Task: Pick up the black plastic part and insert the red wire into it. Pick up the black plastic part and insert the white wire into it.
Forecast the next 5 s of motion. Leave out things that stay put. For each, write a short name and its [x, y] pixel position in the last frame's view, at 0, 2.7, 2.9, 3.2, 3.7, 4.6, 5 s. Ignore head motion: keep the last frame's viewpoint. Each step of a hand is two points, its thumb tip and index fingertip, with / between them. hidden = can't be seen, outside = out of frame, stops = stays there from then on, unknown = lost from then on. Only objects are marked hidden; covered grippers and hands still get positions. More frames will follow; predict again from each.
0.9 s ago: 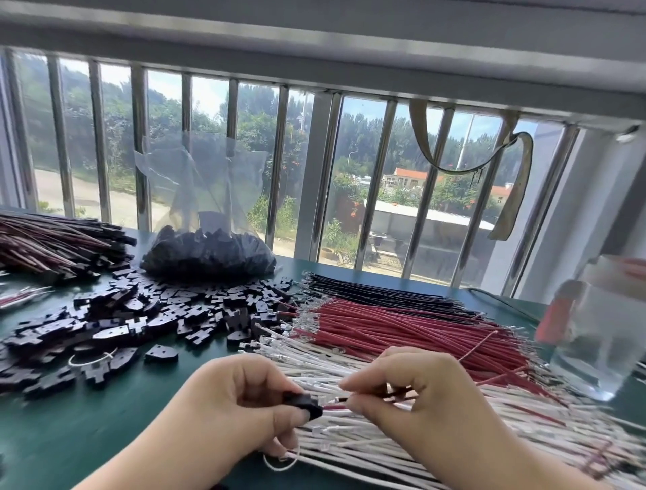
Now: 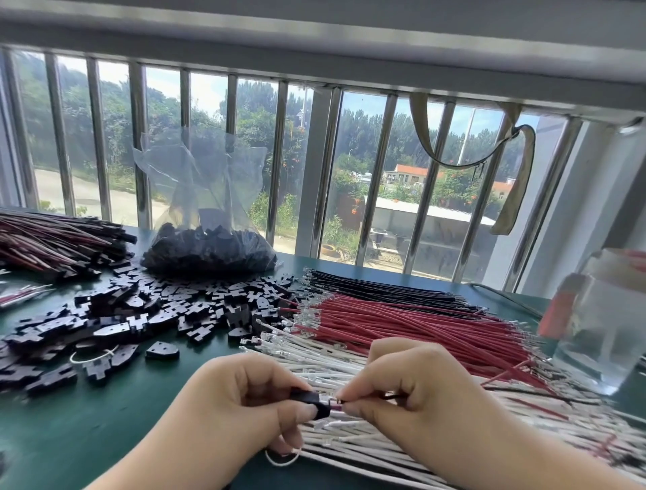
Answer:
black plastic connector: [311, 404] hidden hidden outside outside hidden hidden
black plastic connector: [163, 351] [163, 351] [177, 350] [198, 349] [235, 347] [329, 415] [353, 438]
black wire: [474, 390] hidden hidden hidden outside hidden hidden
red wire: [449, 396] hidden hidden outside outside hidden hidden
white wire: hidden hidden hidden hidden hidden [494, 459] [504, 469]
left hand: [319, 434]/[320, 397] outside/[281, 488] [213, 312]/[184, 364] [181, 358]/[171, 353] [256, 370]/[253, 349] [328, 453]/[342, 399] [355, 483]/[364, 422]

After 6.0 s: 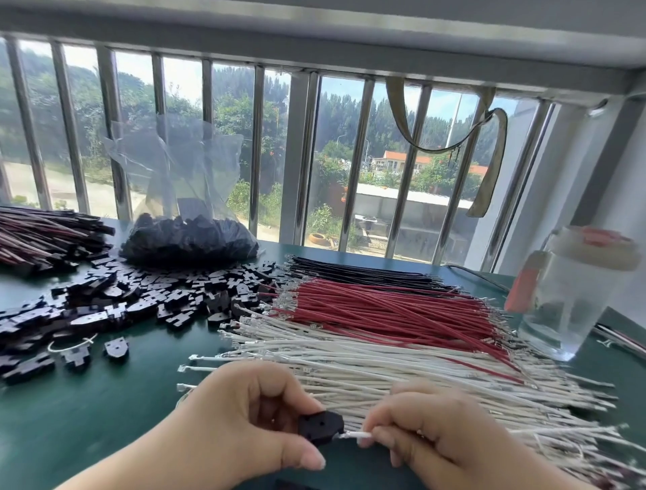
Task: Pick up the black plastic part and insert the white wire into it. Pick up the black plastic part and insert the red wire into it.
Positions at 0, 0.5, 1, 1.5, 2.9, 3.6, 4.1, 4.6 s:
black plastic connector: [321, 426] [330, 440] [335, 418] [335, 419] [278, 374] stops
white wire: [479, 434] [489, 450] [465, 428] [485, 440] [380, 400] stops
left hand: outside/[323, 420] outside/[337, 441] [338, 441]/[342, 410] [331, 426]/[340, 407] [275, 379]/[269, 384] [274, 383]/[280, 382] [274, 377]/[277, 380] [290, 382]/[280, 382]
right hand: [369, 435]/[344, 420] [342, 444]/[343, 467] [344, 449]/[338, 435] [348, 445]/[354, 442] [310, 380]/[308, 374] [303, 371]/[303, 369] [307, 367]/[305, 365] [306, 366]/[305, 369]

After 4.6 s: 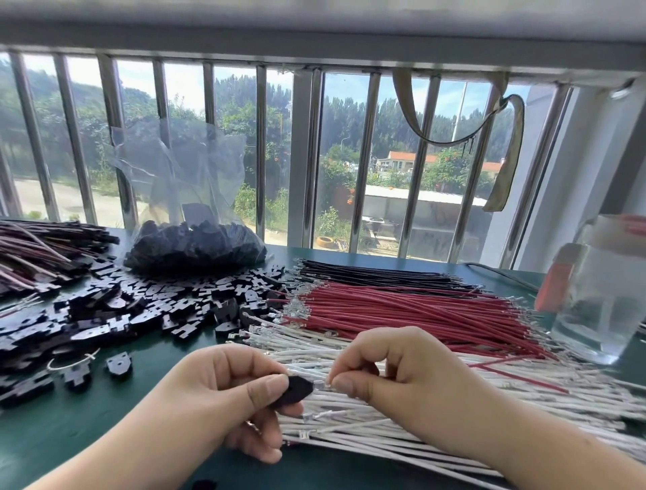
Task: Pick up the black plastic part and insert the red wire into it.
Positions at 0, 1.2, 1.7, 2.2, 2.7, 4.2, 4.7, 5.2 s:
white wire: [414, 419] hidden hidden hidden [382, 389] hidden hidden hidden
red wire: [444, 372] hidden hidden hidden [401, 372] [420, 388] [422, 395] [431, 400]
black wire: hidden hidden [396, 266] [388, 252] [430, 274] [444, 373] [429, 345] [416, 368]

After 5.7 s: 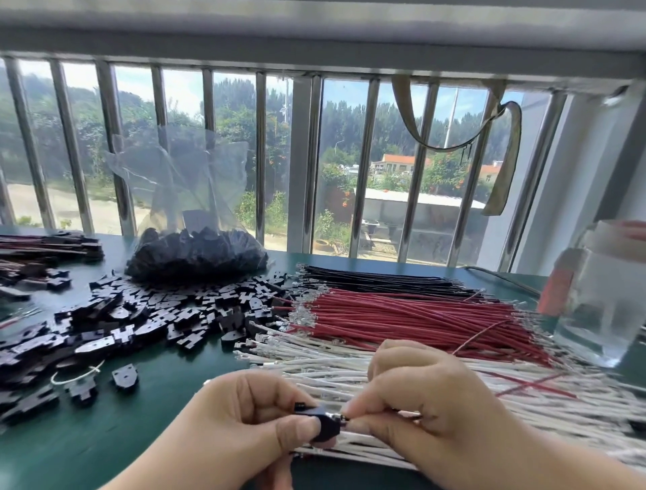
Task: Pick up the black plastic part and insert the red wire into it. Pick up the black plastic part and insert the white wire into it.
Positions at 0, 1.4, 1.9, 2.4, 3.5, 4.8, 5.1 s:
black plastic connector: [320, 423] [312, 384] [287, 406] hidden hidden hidden hidden
black plastic connector: [125, 377] [125, 377] [125, 377] hidden [303, 394] [349, 429] [346, 430]
red wire: [459, 407] [454, 390] [436, 403] hidden hidden hidden hidden
black wire: [434, 369] [438, 374] [436, 396] hidden hidden hidden hidden
white wire: hidden hidden hidden hidden [544, 416] [505, 441] [508, 444]
left hand: [329, 444]/[326, 428] [308, 397]/[308, 385] [296, 458]/[281, 433] [213, 383]/[219, 389] [305, 420]/[327, 386] [359, 477]/[362, 424] [341, 481]/[360, 400]
right hand: [339, 422]/[338, 424] [348, 375]/[356, 386] [468, 398]/[486, 438] outside/[361, 450] [431, 380]/[427, 398] [388, 453]/[397, 441] [386, 450]/[405, 468]

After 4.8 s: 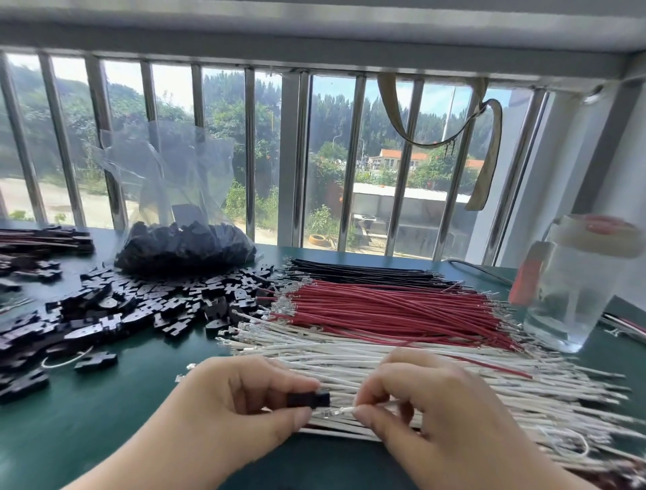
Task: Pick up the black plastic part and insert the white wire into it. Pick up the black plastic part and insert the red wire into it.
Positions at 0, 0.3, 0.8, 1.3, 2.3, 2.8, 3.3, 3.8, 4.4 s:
black plastic connector: [308, 400] [308, 403] [317, 421] [320, 413] [270, 383] [261, 388] [262, 389] [259, 388] [266, 394]
white wire: [444, 409] [448, 412] [453, 431] [456, 427] [386, 399] [380, 402] [378, 402] [373, 401] [381, 410]
red wire: hidden hidden hidden hidden [402, 313] [401, 319] [409, 319] [409, 320] [408, 354]
left hand: [318, 443]/[323, 398] [305, 449]/[323, 377] [315, 487]/[333, 420] outside/[333, 430] [279, 424]/[286, 406] [271, 411]/[271, 410] [270, 409]/[272, 407] [273, 410]/[272, 404] [274, 434]/[277, 417]
right hand: [343, 422]/[351, 411] [343, 420]/[357, 434] [332, 445]/[329, 411] [339, 425]/[341, 424] [320, 312]/[313, 303] [331, 311]/[323, 314] [364, 326]/[330, 315] [337, 313]/[336, 315] [315, 379]/[301, 377]

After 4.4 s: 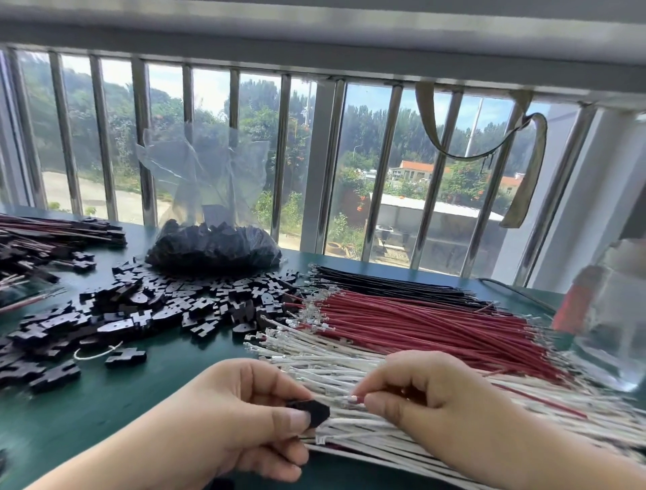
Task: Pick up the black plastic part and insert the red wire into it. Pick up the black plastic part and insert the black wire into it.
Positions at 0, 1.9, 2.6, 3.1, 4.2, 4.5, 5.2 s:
white wire: [429, 441] hidden hidden hidden [427, 440] [434, 454] [433, 452]
red wire: [459, 382] hidden hidden hidden [443, 393] [449, 400] [438, 398]
black wire: hidden hidden hidden hidden [449, 368] [439, 364] [448, 389]

